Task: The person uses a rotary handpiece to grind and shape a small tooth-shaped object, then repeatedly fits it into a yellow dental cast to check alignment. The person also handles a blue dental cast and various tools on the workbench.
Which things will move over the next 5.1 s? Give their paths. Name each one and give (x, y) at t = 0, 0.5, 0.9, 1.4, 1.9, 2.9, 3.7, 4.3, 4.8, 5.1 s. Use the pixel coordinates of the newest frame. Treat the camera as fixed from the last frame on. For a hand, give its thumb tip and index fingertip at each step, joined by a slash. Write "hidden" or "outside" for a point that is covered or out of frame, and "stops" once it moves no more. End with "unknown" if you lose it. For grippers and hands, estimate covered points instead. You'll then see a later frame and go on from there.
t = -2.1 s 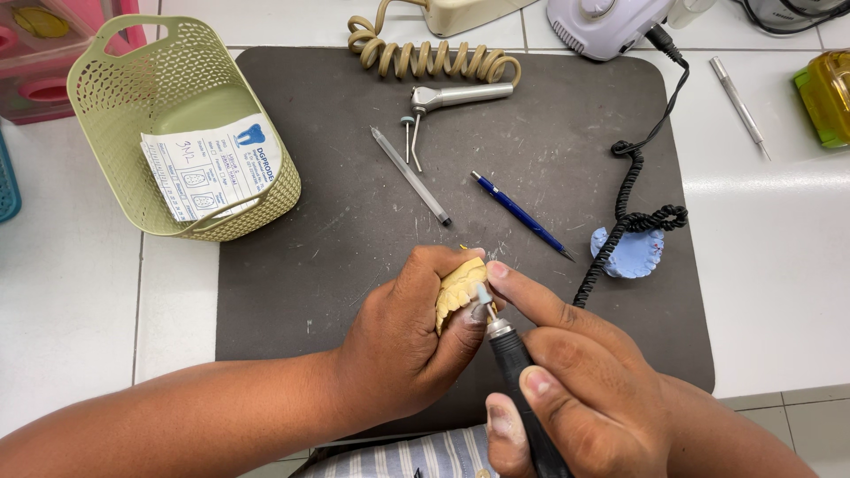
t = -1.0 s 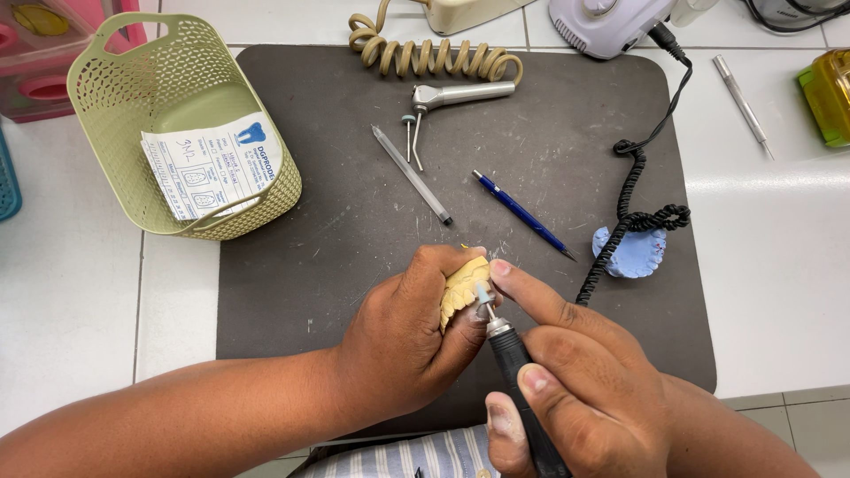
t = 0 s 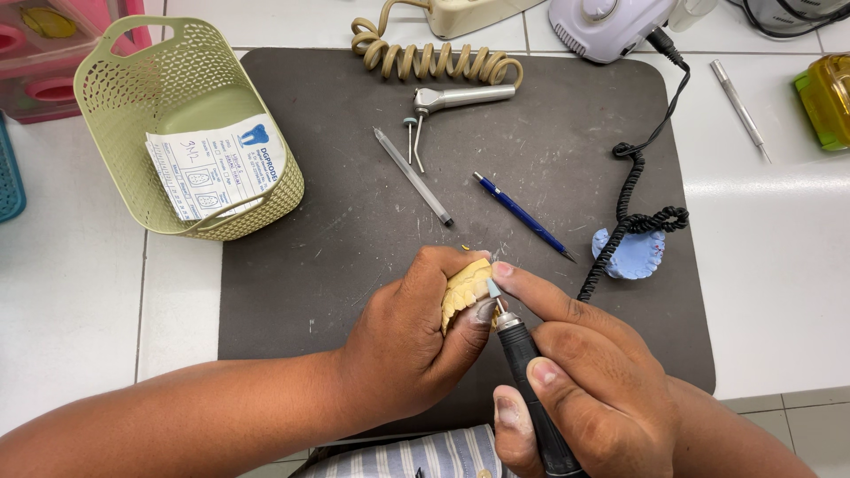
black rotary handpiece: (534, 392) (519, 399) (559, 387) (548, 386) (538, 387) (539, 391) (536, 395) (546, 390) (551, 392) (543, 393)
right hand: (501, 382)/(548, 377) (492, 393)/(532, 387) (519, 368)/(551, 340) (511, 369)/(545, 347) (504, 370)/(533, 359) (506, 376)/(535, 369) (515, 377)/(547, 366) (508, 376)/(539, 361) (519, 378)/(557, 362) (507, 376)/(545, 372)

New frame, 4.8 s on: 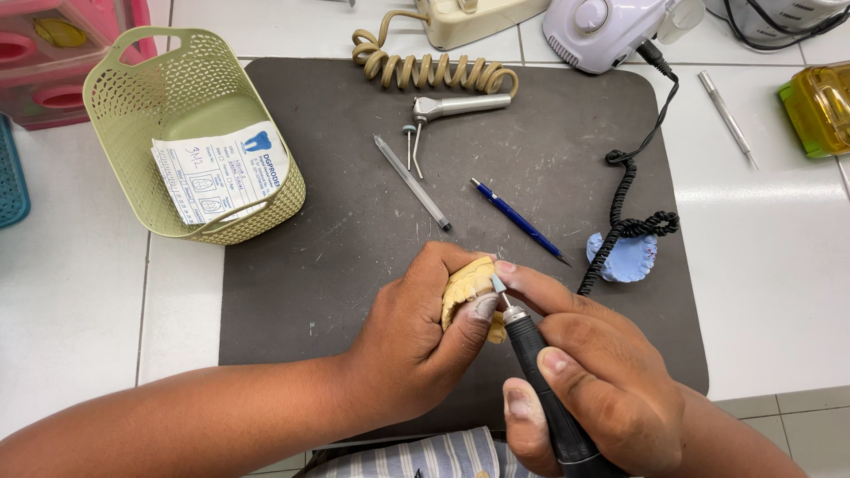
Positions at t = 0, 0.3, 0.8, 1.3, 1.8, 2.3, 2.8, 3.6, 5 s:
black rotary handpiece: (549, 392) (540, 393) (536, 393) (528, 397) (554, 387) (541, 386) (536, 387) (542, 387) (734, 269)
right hand: (517, 379)/(553, 362) (505, 376)/(542, 372) (502, 378)/(543, 367) (509, 377)/(540, 375) (516, 365)/(551, 340) (508, 364)/(540, 353) (507, 371)/(534, 362) (506, 373)/(535, 354) (661, 211)/(679, 182)

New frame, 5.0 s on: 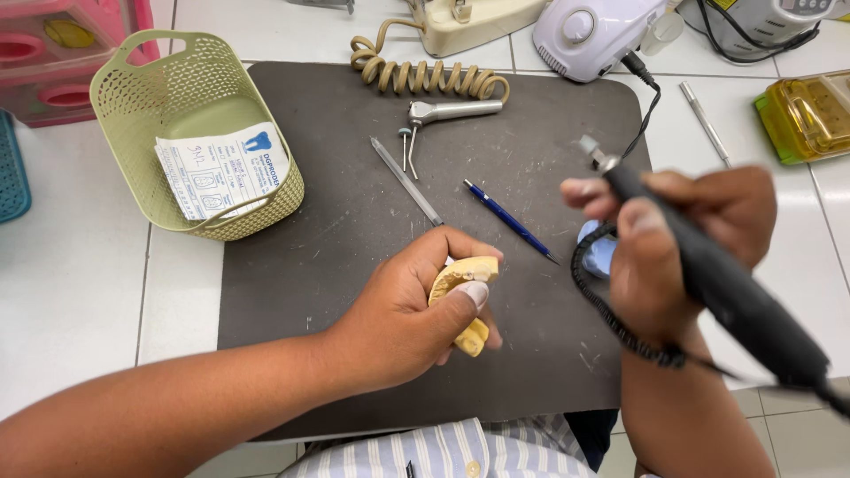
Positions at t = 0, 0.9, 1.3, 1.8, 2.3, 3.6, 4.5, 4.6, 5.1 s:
black rotary handpiece: (711, 266) (584, 266) (591, 267) (584, 271) (581, 276) (592, 346) (600, 340) (597, 345) (594, 372)
yellow dental cast: (460, 285) (435, 256) (440, 259) (436, 261) (439, 263) (454, 322) (456, 328) (450, 335) (459, 333)
small tooth-shaped crown: (478, 275) (468, 264) (473, 265) (468, 266) (468, 270) (470, 316) (479, 305) (478, 311) (474, 345)
left hand: (476, 293)/(487, 270) (372, 184)/(481, 256) (387, 174)/(485, 258) (386, 179)/(478, 260) (411, 190)/(471, 264) (459, 233)/(494, 318) (454, 251)/(502, 325) (483, 295)/(500, 324) (482, 368)/(482, 332)
right hand: (643, 211)/(661, 185) (504, 262)/(530, 219) (507, 258)/(536, 227) (503, 262)/(532, 231) (499, 271)/(526, 235) (504, 348)/(550, 297) (520, 322)/(555, 289) (517, 328)/(553, 295) (513, 355)/(555, 332)

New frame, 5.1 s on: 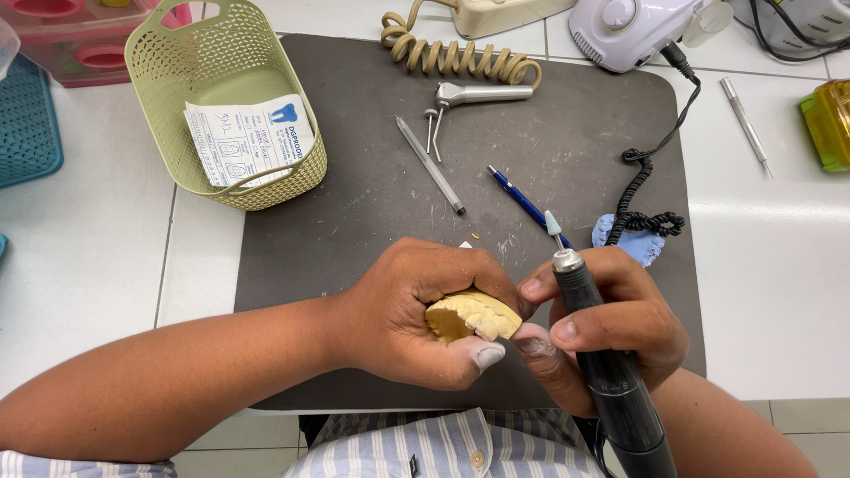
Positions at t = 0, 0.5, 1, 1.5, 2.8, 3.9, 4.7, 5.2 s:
black rotary handpiece: (608, 365) (603, 350) (573, 318) (575, 223) (573, 245) (556, 267) stops
yellow dental cast: (471, 317) (479, 271) (489, 257) (500, 177) (515, 197) stops
small tooth-shaped crown: (486, 331) (498, 278) (488, 242) (479, 212) (494, 262) (500, 285) stops
left hand: (493, 353)/(494, 319) (501, 302)/(498, 240) (478, 248)/(495, 234) (472, 222)/(484, 200) (476, 285)/(486, 258) (478, 310)/(493, 280) (481, 305)/(493, 279) (485, 305)/(492, 280)
right hand: (525, 344)/(570, 322) (513, 302)/(564, 286) (499, 263)/(529, 249) (523, 177)/(543, 168) (487, 281)/(572, 250) (488, 307)/(567, 272) stops

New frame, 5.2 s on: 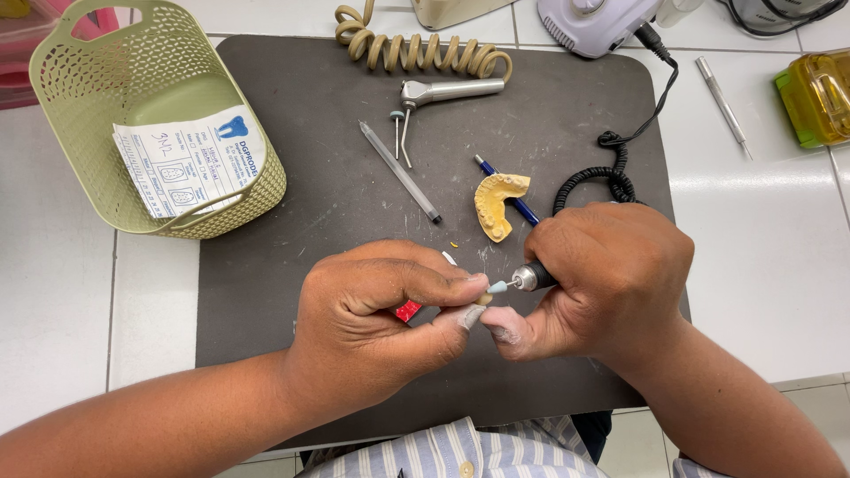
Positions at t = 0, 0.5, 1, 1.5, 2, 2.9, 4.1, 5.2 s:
black rotary handpiece: (539, 275) (537, 280) (536, 273) (534, 280) (535, 275) (537, 278) (531, 274) (561, 124)
small tooth-shaped crown: (483, 297) (481, 292) (482, 296) (480, 289) (479, 295) (484, 302) (475, 286) (450, 249)
left hand: (470, 321)/(475, 295) (465, 320)/(472, 290) (468, 321)/(474, 291) (463, 318)/(470, 289) (465, 319)/(472, 289) (468, 325)/(474, 295) (463, 308)/(465, 283) (445, 266)/(441, 250)
right hand: (470, 323)/(552, 271) (469, 323)/(548, 275) (474, 326)/(551, 270) (469, 317)/(545, 274) (474, 324)/(548, 274) (471, 327)/(546, 270) (465, 307)/(542, 268) (563, 127)/(561, 121)

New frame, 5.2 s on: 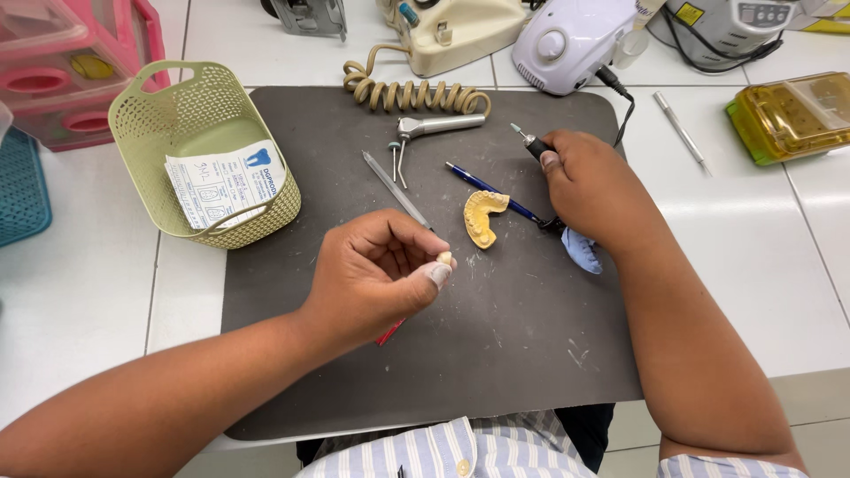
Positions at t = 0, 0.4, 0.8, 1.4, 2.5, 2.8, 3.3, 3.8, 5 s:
black rotary handpiece: (542, 151) (532, 146) (535, 152) (575, 171) stops
small tooth-shaped crown: (445, 258) (428, 219) (436, 231) (449, 243) (464, 246) (465, 251) (461, 259) (458, 267) (454, 255)
left hand: (440, 272)/(437, 259) (428, 231)/(421, 223) (437, 242)/(425, 232) (444, 256)/(433, 217) (450, 259)/(457, 239) (452, 268)/(457, 244) (451, 269)/(449, 252) (449, 282)/(453, 266) (437, 264)/(443, 251)
right hand: (545, 155)/(544, 150) (540, 138)/(533, 135) (546, 144)/(540, 139) (478, 245)/(471, 216) (482, 259)/(479, 253) (481, 261)/(478, 260) (477, 256)/(469, 253) (481, 269)/(470, 267) (461, 267)/(464, 244)

